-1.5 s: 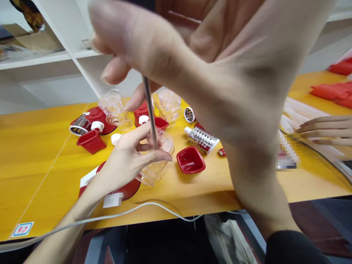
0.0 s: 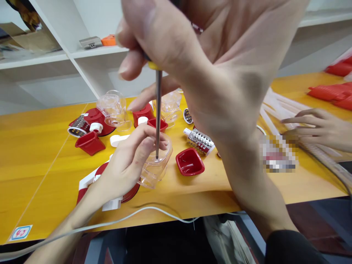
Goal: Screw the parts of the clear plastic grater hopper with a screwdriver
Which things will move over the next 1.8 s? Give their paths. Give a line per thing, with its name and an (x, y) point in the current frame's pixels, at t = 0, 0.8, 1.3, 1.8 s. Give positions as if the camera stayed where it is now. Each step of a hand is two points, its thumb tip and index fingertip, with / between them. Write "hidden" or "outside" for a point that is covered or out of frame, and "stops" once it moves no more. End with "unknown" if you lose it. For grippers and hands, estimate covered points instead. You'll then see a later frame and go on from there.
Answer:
black and yellow screwdriver: (159, 73) hidden hidden (202, 79)
left hand: (154, 140)/(162, 144) (169, 173)/(158, 138) (169, 180)/(164, 137) (167, 181)/(163, 137)

